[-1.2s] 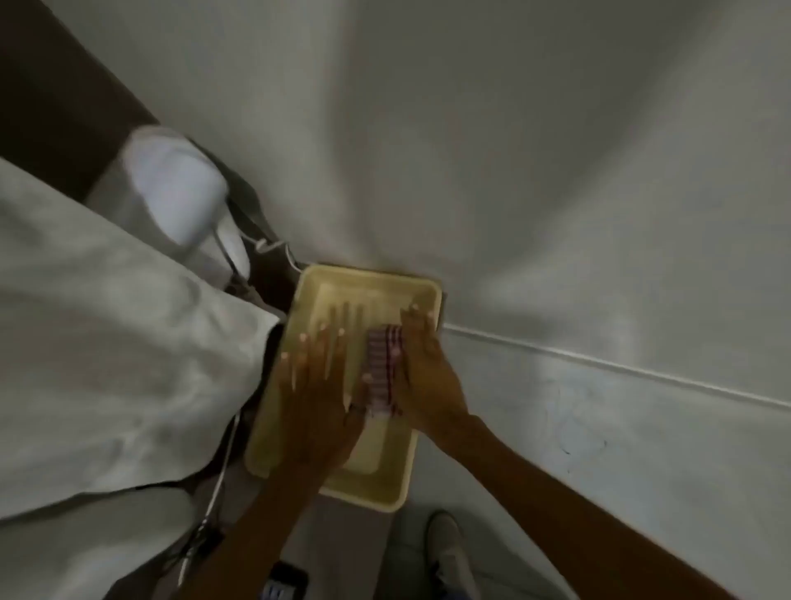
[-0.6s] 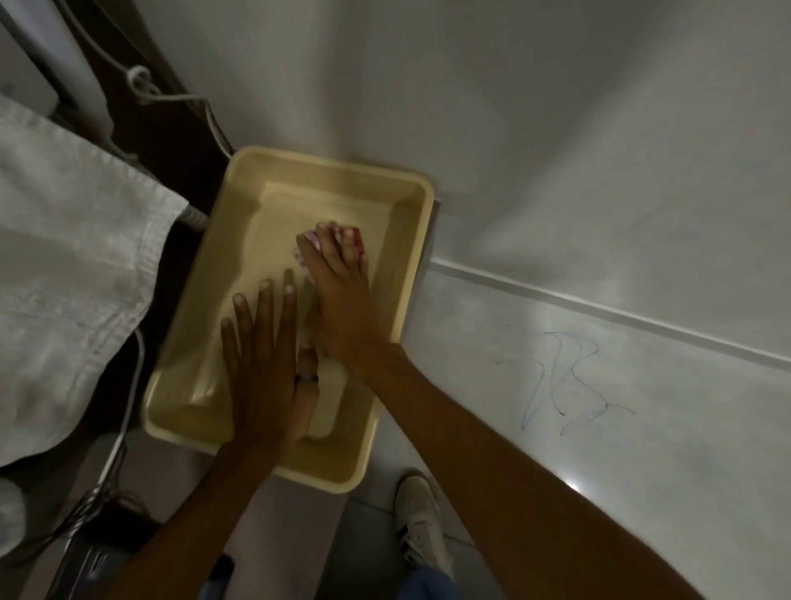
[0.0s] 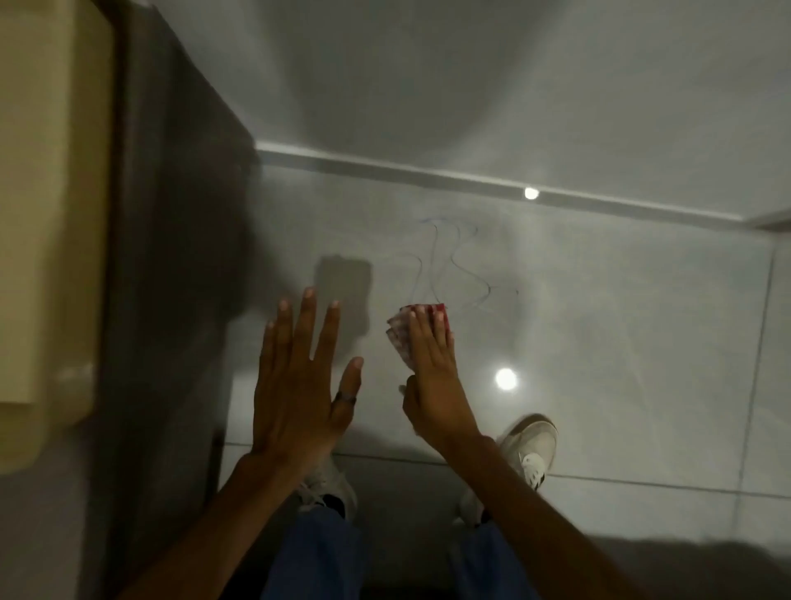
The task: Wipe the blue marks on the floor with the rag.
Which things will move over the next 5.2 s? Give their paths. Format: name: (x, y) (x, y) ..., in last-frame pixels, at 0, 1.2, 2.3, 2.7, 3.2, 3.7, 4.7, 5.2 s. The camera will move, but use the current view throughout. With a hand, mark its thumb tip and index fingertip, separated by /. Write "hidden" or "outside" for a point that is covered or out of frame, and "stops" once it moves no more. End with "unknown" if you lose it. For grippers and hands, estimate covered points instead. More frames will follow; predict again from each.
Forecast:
red and white checked rag: (419, 333) (493, 288) (479, 220) (433, 284) (402, 307) (450, 212) (453, 264) (428, 213)
left hand: (357, 358)/(329, 298) (362, 304)/(335, 279) stops
right hand: (408, 376)/(421, 311) (476, 298)/(487, 270) (455, 225)/(475, 201) (426, 309)/(423, 279) (399, 334)/(390, 308) (431, 222)/(441, 195) (438, 284)/(439, 255) (408, 233)/(416, 202)

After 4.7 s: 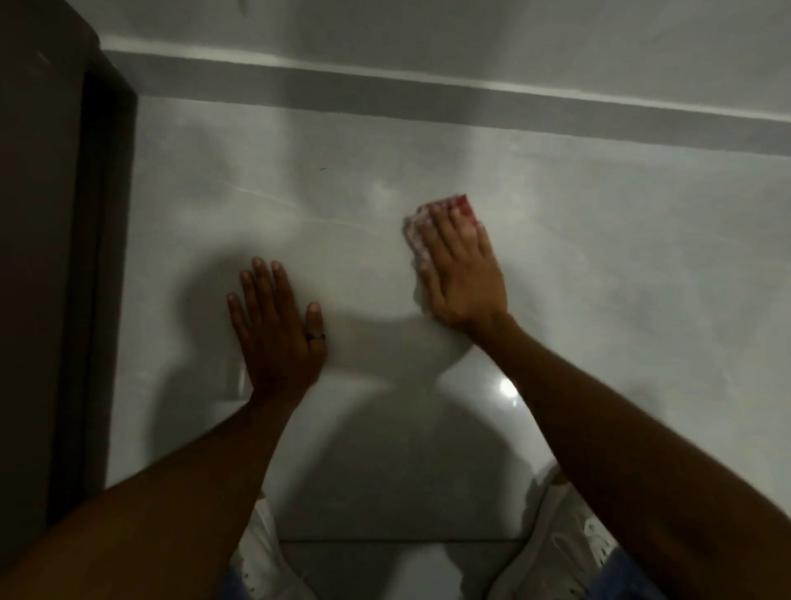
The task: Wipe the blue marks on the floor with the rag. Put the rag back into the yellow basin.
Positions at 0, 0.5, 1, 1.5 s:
red and white checked rag: (444, 230) (399, 153) (359, 316) hidden
left hand: (305, 302)/(265, 268) (307, 304)/(266, 268) (277, 287)/(300, 324) unknown
right hand: (425, 261)/(422, 218) (371, 184)/(380, 138) (373, 270)/(335, 274) unknown

